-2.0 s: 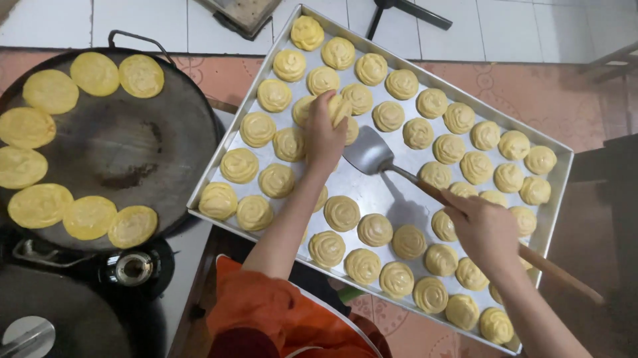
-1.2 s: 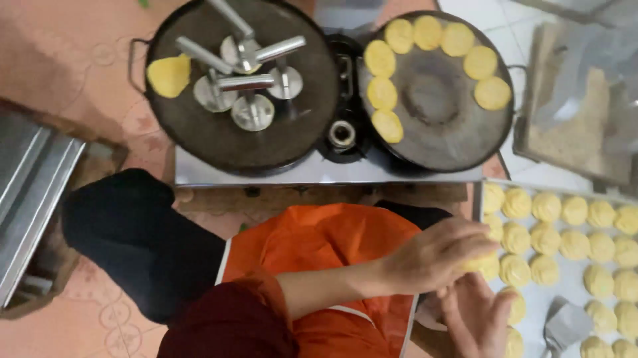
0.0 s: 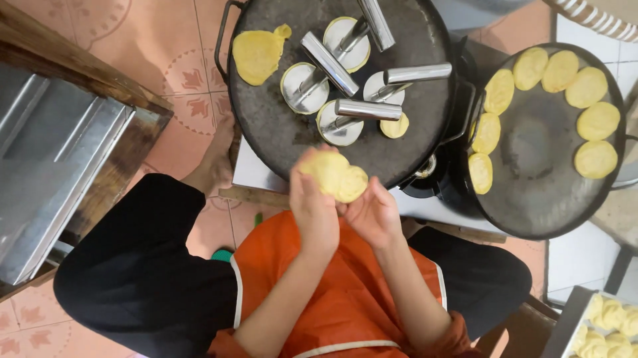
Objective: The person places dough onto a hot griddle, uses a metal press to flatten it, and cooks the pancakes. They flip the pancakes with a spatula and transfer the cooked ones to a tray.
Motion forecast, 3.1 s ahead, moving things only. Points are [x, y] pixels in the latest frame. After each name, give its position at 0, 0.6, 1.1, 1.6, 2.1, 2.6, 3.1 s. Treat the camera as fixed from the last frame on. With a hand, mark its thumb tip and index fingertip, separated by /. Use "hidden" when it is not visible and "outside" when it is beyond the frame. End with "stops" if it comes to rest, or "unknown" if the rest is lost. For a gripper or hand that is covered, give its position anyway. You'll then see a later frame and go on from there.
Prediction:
round metal press with handle: [397, 87] [397, 87] [417, 110] [390, 81] [386, 81] [381, 80] [394, 84]
yellow dough round: [324, 169] [289, 131] stops
yellow dough round: [350, 184] [369, 168] stops
left hand: [312, 172]/[314, 152] [304, 182]/[289, 142] [167, 162]/[151, 142] [178, 168]/[167, 147] [189, 170]/[178, 151] [204, 172]/[196, 151] [224, 174]/[214, 153]
right hand: [376, 178]/[346, 169] [427, 94]/[439, 64] [428, 95]/[446, 98] [401, 78]/[419, 74] [392, 78]/[410, 70] [388, 74]/[408, 71] [396, 71]/[417, 69]

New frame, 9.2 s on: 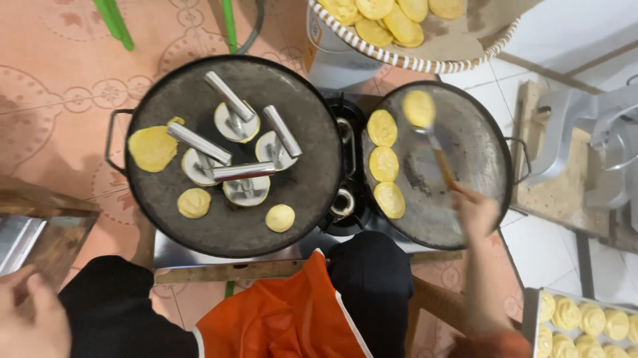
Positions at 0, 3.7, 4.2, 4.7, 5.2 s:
metal spatula with wooden handle: [446, 171] [411, 170] [438, 184] [464, 206] outside
flat yellow pancake: [389, 200] [393, 117] [414, 141] stops
right hand: [461, 191]/[460, 184] [408, 198]/[413, 187] [439, 217]/[439, 201] [464, 227]/[461, 209] outside

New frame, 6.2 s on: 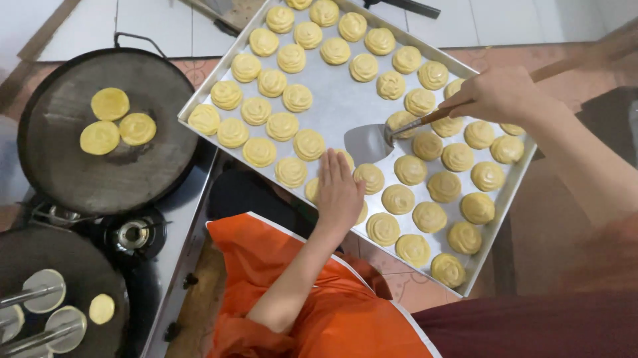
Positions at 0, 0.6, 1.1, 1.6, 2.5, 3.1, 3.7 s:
metal spatula with wooden handle: [444, 113] [424, 145] [422, 127] [393, 112] [183, 346] hidden hidden
yellow dough round: hidden [282, 127] [294, 119] [291, 73] outside outside outside
left hand: [363, 181]/[340, 153] [285, 130]/[275, 110] [278, 115]/[276, 109] [294, 75]/[273, 58] [147, 330]/[125, 347] outside [84, 357]/outside
right hand: [449, 111]/[444, 110] [439, 150]/[438, 144] [461, 137]/[458, 124] [402, 127]/[403, 111] [162, 273]/[159, 272] [113, 300]/[108, 293] [72, 262]/[57, 254]

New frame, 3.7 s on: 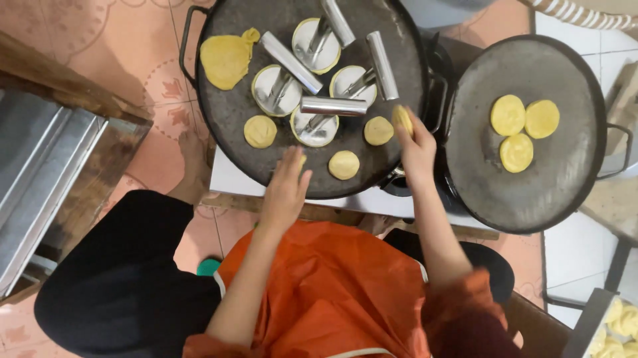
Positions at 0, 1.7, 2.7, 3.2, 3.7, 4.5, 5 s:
metal spatula with wooden handle: hidden hidden [536, 195] outside [636, 160] [502, 253] [567, 245]
round metal press with handle: [321, 117] [321, 117] [321, 117] [321, 117] [321, 117] [327, 122] [513, 137]
yellow dough round: [300, 161] [283, 164] stops
yellow dough round: [403, 121] [399, 100] stops
flat yellow pancake: [541, 118] [541, 118] [541, 118] [541, 118] [621, 75] hidden hidden
left hand: [312, 172]/[300, 147] [292, 244]/[280, 218] unknown

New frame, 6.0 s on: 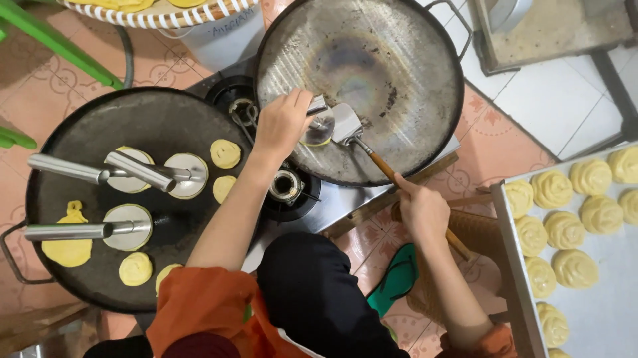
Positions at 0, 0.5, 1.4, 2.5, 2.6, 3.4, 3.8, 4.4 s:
metal spatula with wooden handle: [389, 171] [416, 185] [351, 180] [338, 225] [341, 224] [336, 233] [322, 223] [351, 223]
round metal press with handle: [315, 119] [226, 134] [140, 304] [163, 231] [165, 230] [174, 223] stops
left hand: [314, 111]/[309, 102] [187, 152]/[159, 146] [94, 347]/[70, 354] [131, 241]/[134, 238] [127, 242]/[135, 238] [147, 226]/[148, 223] [131, 237]/[144, 233] [133, 233]/[145, 231]
right hand: [401, 194]/[397, 178] [425, 202]/[420, 188] [375, 202]/[372, 183] [370, 243]/[360, 226] [372, 241]/[362, 225] [365, 249]/[358, 234] [371, 247]/[365, 236] [376, 244]/[372, 226]

